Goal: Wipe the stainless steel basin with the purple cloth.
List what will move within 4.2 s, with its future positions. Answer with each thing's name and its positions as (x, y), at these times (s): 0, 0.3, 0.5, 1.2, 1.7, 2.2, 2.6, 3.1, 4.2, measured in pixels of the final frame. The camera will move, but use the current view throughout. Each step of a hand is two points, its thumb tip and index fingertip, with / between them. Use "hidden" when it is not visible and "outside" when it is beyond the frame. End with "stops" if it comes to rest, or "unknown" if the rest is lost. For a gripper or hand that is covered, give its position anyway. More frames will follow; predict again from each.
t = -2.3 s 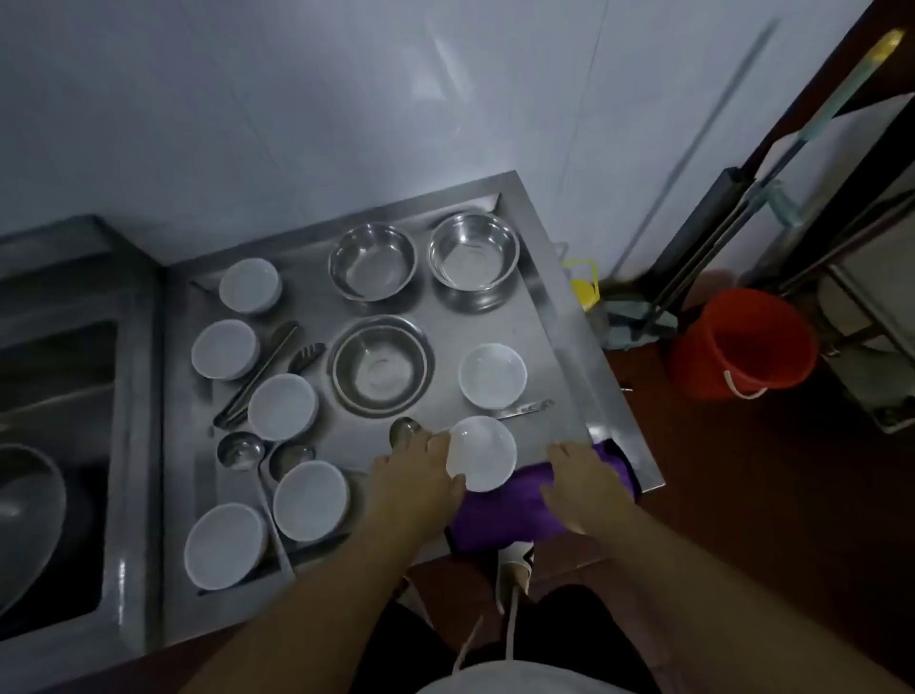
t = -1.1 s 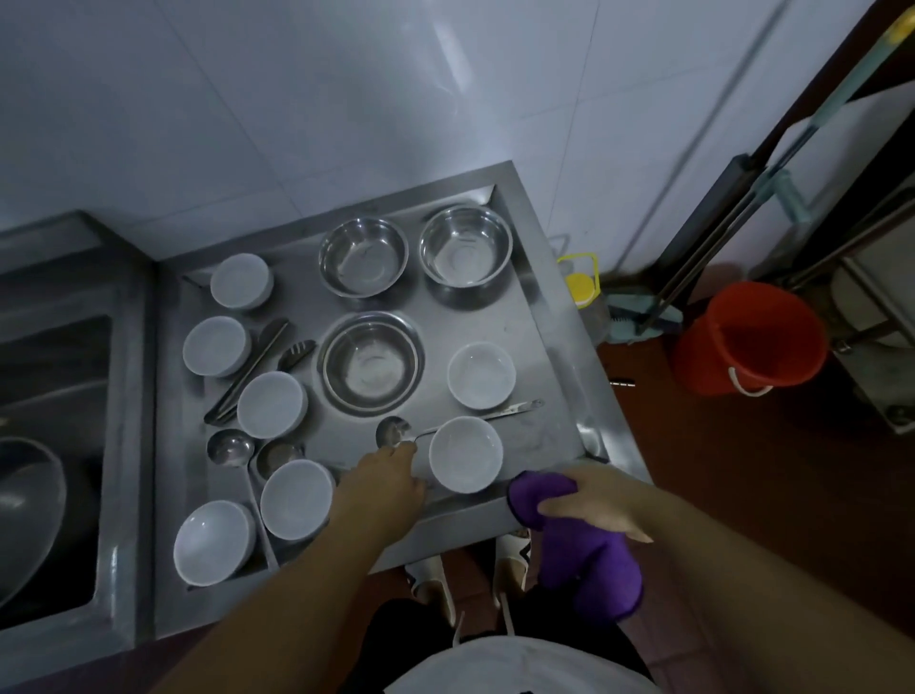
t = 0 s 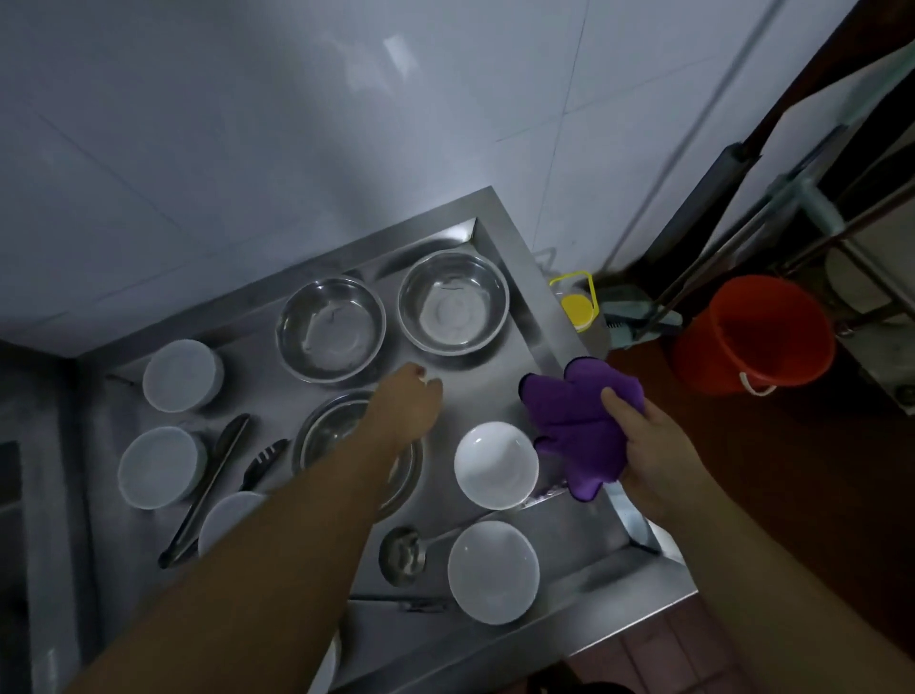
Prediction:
purple cloth: (583, 425) (564, 404) (560, 404) (555, 412) (393, 629) outside outside outside (170, 620)
stainless steel basin: (452, 302) (452, 302) (453, 302) (440, 396) (436, 580) outside outside outside outside
left hand: (426, 383)/(420, 375) (427, 344)/(427, 356) (428, 344)/(431, 349) (399, 428)/(416, 419) outside/(379, 576) outside outside outside unknown
right hand: (603, 392)/(590, 385) (582, 373)/(570, 369) (589, 366)/(568, 367) (577, 352)/(540, 366) outside/(398, 678) outside outside outside (109, 525)/(109, 441)

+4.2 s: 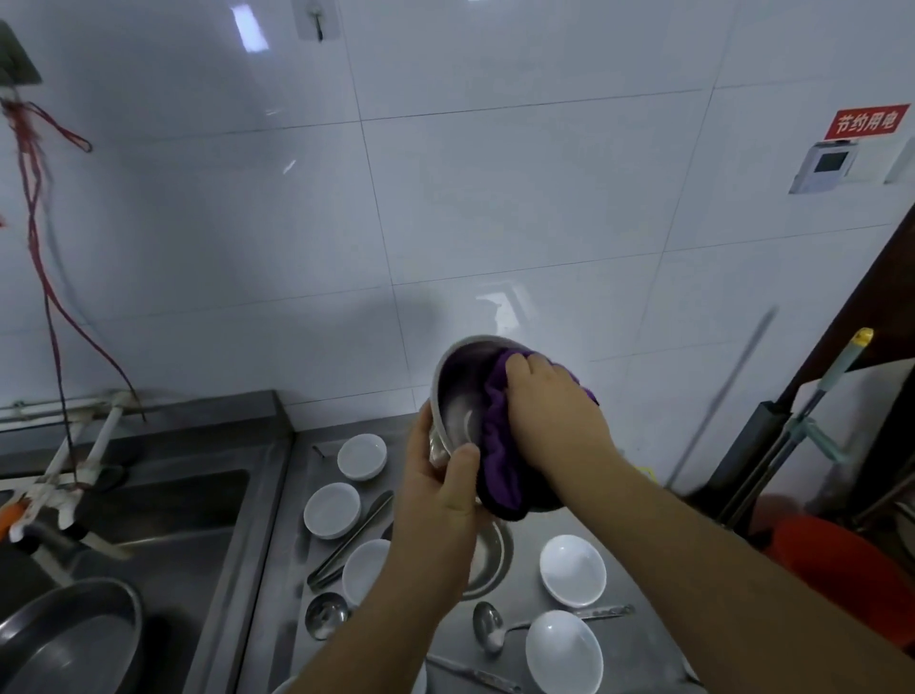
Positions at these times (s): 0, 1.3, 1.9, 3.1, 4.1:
purple cloth: (503, 436) (551, 515) (574, 554) (561, 474) (520, 454)
stainless steel basin: (489, 419) (521, 417) (438, 426) (502, 456) (485, 443)
left hand: (476, 449)/(462, 397) (451, 434)/(443, 429) (393, 405)/(414, 401) (472, 443)/(496, 419) (506, 476)/(528, 482)
right hand: (514, 392)/(513, 377) (582, 384)/(552, 400) (570, 457)/(548, 479) (530, 400)/(524, 410) (530, 375)/(515, 396)

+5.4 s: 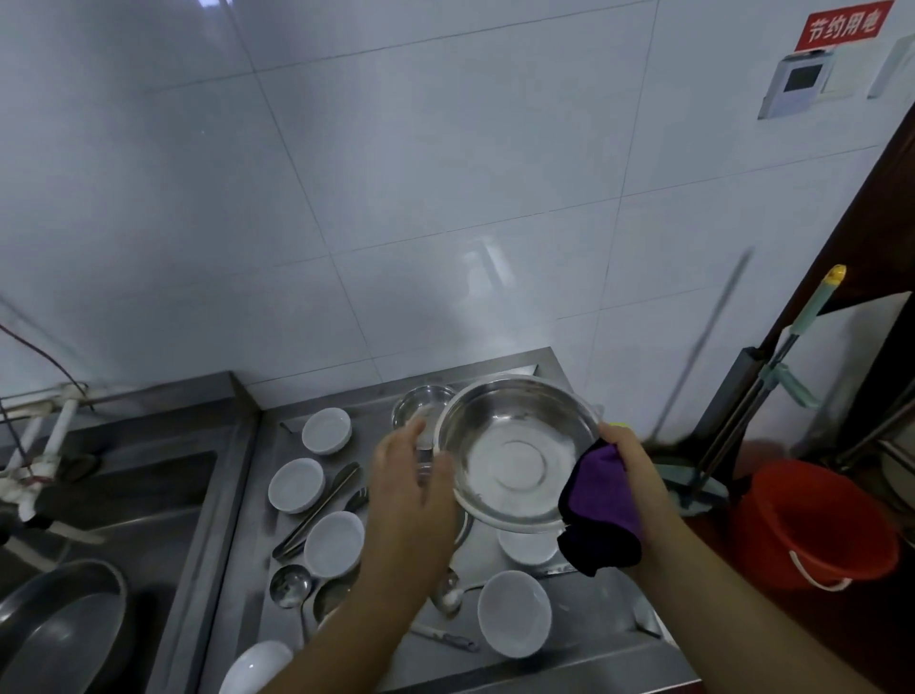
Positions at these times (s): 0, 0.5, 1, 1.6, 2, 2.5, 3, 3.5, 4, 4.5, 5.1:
purple cloth: (600, 504) (608, 520) (577, 463) (549, 434) (547, 432) (537, 463) (492, 464) (484, 453) (444, 445) (349, 440) (268, 481)
stainless steel basin: (518, 454) (536, 483) (523, 428) (511, 396) stops
stainless steel basin: (422, 411) (422, 411) (422, 411) (422, 411) (422, 411) (422, 411) (430, 422) (417, 438) (422, 457) (382, 456) (329, 417)
left hand: (439, 448)/(441, 422) (475, 485)/(478, 483) (478, 435)/(479, 431) (471, 394)/(473, 399) (469, 400)/(473, 402) (422, 427)/(418, 423) (410, 439)/(412, 453) (389, 446)/(393, 449) (409, 474)/(415, 472) (331, 481)/(317, 430) (247, 454)/(256, 413)
right hand: (591, 429)/(607, 464) (593, 479)/(600, 472) (572, 435)/(584, 436) (556, 412)/(562, 411) (549, 408)/(563, 408) (535, 435)/(546, 440) (486, 440)/(495, 438) (476, 407)/(499, 416) (423, 452)/(438, 392) (353, 448)/(332, 411) (247, 469)/(242, 461)

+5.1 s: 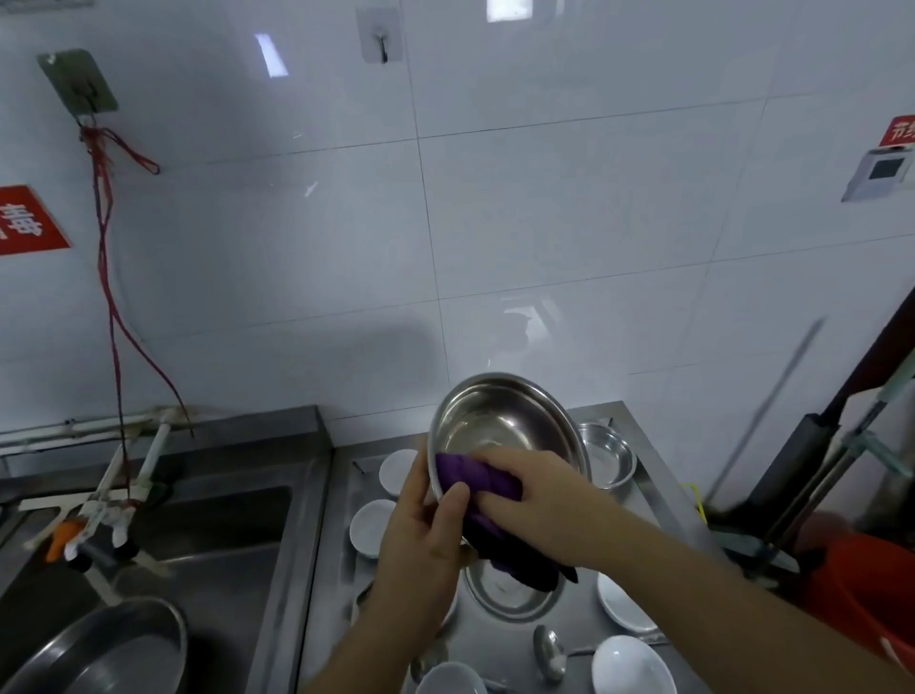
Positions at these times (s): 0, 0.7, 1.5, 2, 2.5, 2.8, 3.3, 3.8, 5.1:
purple cloth: (489, 508) (519, 468) (547, 473) (605, 469) (621, 490) (598, 539) (633, 482) (539, 485) (549, 489)
stainless steel basin: (508, 451) (552, 439) (556, 433) (568, 449) (568, 425) (539, 453) (500, 475) (547, 544) (524, 421)
left hand: (467, 479)/(459, 441) (502, 448)/(497, 417) (535, 472)/(504, 411) (582, 521)/(567, 437) (457, 468)/(505, 485) (481, 471)/(506, 460) (471, 442)/(490, 451) (535, 499)/(556, 490) (519, 423)/(554, 423)
right hand: (470, 495)/(460, 487) (503, 451)/(486, 432) (553, 471)/(558, 464) (608, 381)/(560, 415) (616, 409)/(589, 411) (603, 444)/(557, 460) (662, 408)/(629, 415) (531, 541)/(514, 472) (557, 450)/(545, 446)

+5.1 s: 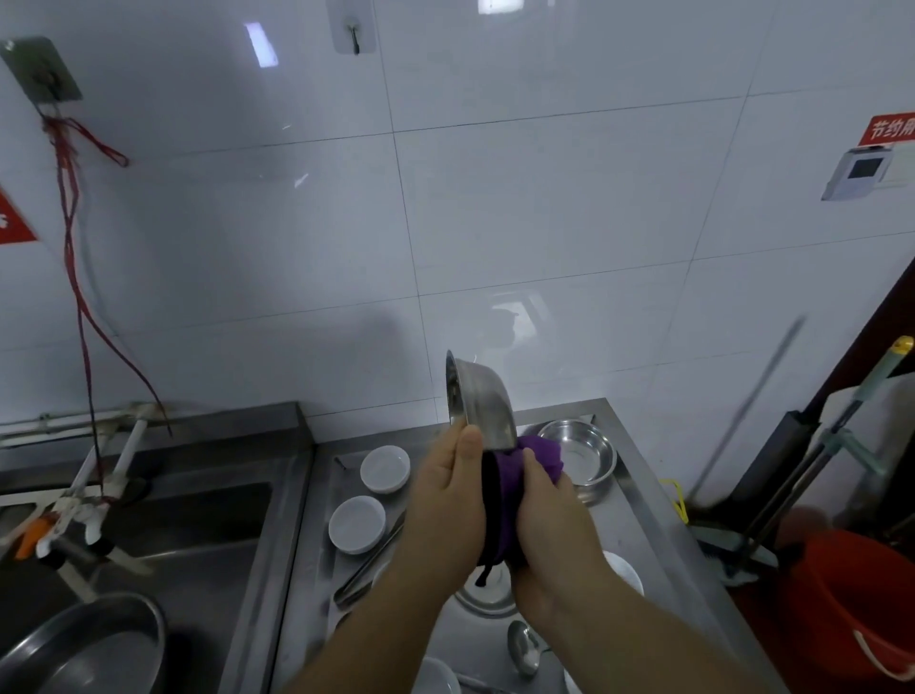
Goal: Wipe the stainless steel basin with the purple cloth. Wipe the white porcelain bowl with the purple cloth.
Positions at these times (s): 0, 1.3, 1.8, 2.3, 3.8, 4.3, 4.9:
purple cloth: (512, 489) (635, 480) (730, 513) (779, 554) (627, 450) (649, 474) (653, 558)
stainless steel basin: (480, 422) (553, 451) (637, 470) (680, 521) (577, 443) stops
left hand: (477, 424)/(512, 424) (589, 522)/(599, 508) (632, 502)/(642, 471) (604, 519)/(615, 525) (535, 440)/(537, 441) (554, 489)/(550, 489) (578, 584)/(583, 584)
right hand: (520, 451)/(509, 446) (629, 394)/(591, 406) (704, 447)/(674, 434) (741, 521)/(727, 516) (620, 452)/(623, 459) (637, 468)/(647, 475) (641, 549)/(650, 555)

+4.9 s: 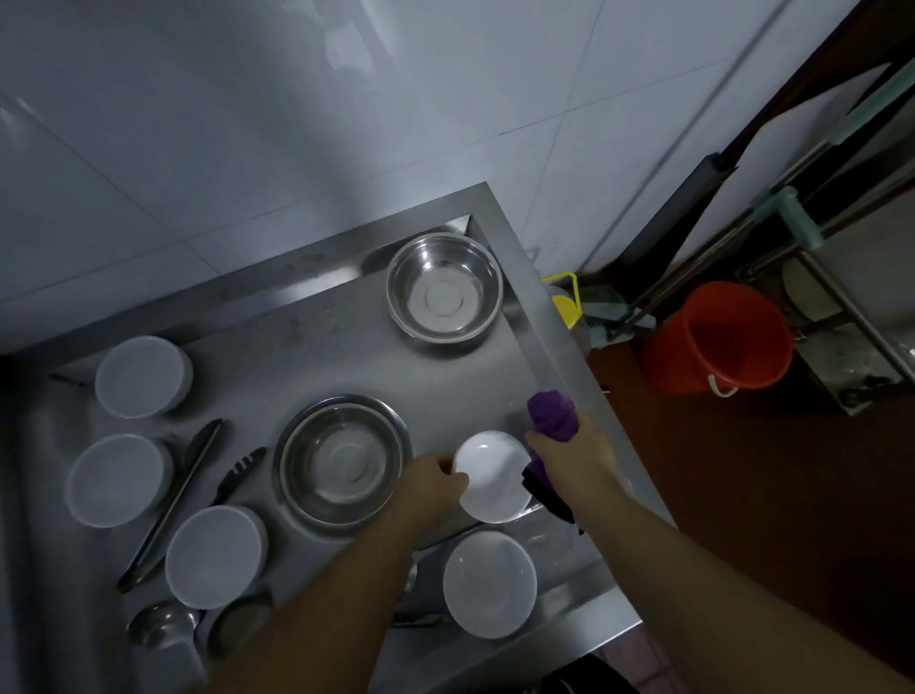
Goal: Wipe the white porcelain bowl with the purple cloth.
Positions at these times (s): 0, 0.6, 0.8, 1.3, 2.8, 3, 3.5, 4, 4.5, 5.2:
purple cloth: (549, 444) (542, 594) outside hidden hidden hidden hidden hidden hidden hidden
white porcelain bowl: (493, 477) (442, 546) outside outside hidden hidden hidden hidden hidden hidden
left hand: (456, 481)/(464, 471) (431, 589)/(431, 549) outside/(393, 614) unknown
right hand: (534, 435)/(545, 439) (548, 568)/(531, 513) outside unknown

